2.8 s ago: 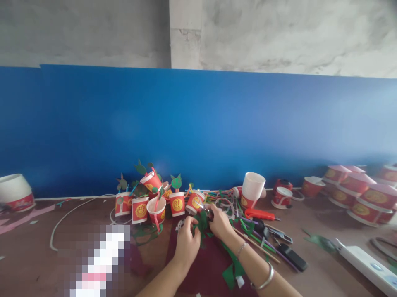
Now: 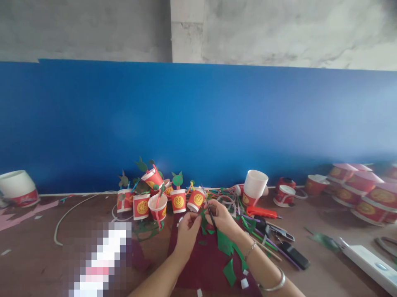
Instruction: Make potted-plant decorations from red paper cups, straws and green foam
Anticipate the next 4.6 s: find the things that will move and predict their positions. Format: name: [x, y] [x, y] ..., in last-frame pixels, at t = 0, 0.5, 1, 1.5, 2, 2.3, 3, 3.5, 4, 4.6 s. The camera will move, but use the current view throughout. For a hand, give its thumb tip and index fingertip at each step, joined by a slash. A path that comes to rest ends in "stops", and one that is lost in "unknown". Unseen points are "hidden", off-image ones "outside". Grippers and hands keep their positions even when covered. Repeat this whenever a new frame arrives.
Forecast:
black-handled scissors: [212, 217] [203, 229] stops
small green foam leaf piece: [203, 216] [193, 211] stops
left hand: [201, 216]/[199, 217] [190, 210]/[188, 219] [190, 210]/[188, 221] [193, 212]/[192, 221] stops
right hand: [205, 216]/[206, 208] [195, 233]/[195, 234] [195, 230]/[197, 237] [196, 230]/[199, 235] [196, 229]/[197, 234] [196, 229]/[197, 233] [196, 229]/[201, 234] stops

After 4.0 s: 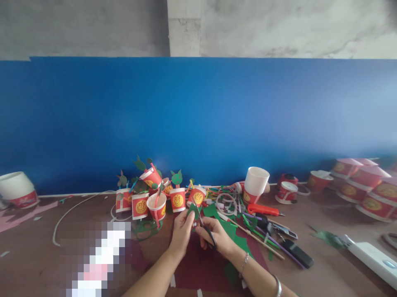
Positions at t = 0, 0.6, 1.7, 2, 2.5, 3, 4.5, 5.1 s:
right hand: [194, 230]/[200, 233] [194, 229]/[200, 233] [195, 229]/[201, 233] [195, 230]/[201, 232] [196, 230]/[202, 234] [195, 230]/[201, 234] [196, 227]/[199, 220] [196, 227]/[198, 218]

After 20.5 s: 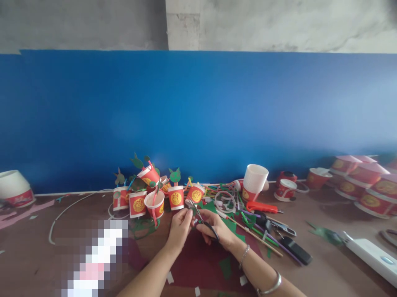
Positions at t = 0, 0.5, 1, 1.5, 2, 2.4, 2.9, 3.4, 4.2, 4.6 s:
black-handled scissors: [203, 221] [203, 221] [203, 222] [203, 222] [203, 224] [220, 209] [225, 218] [236, 206] [217, 223] [212, 222]
small green foam leaf piece: [190, 209] [189, 208] [189, 209] [190, 209] [190, 209] [199, 221] [202, 233] stops
larger green foam piece: [230, 225] [230, 225] [230, 225] [230, 225] [230, 225] [230, 225] [228, 232] [227, 212] [189, 190] [195, 196]
left hand: [193, 210]/[192, 221] [191, 208]/[190, 222] [192, 209]/[192, 220] [192, 209]/[189, 221] [192, 210]/[190, 222] [198, 218]/[198, 223] [195, 230]/[202, 230] [181, 215]/[188, 206] [184, 207]/[186, 215] [189, 209]/[191, 217]
right hand: [196, 226]/[195, 217] [196, 227]/[194, 215] [198, 229]/[193, 213] [197, 229]/[193, 214] [198, 231]/[194, 216] [212, 208]/[211, 206] [234, 226]/[222, 214] [233, 211]/[227, 203] [211, 233]/[213, 232] [205, 232]/[208, 233]

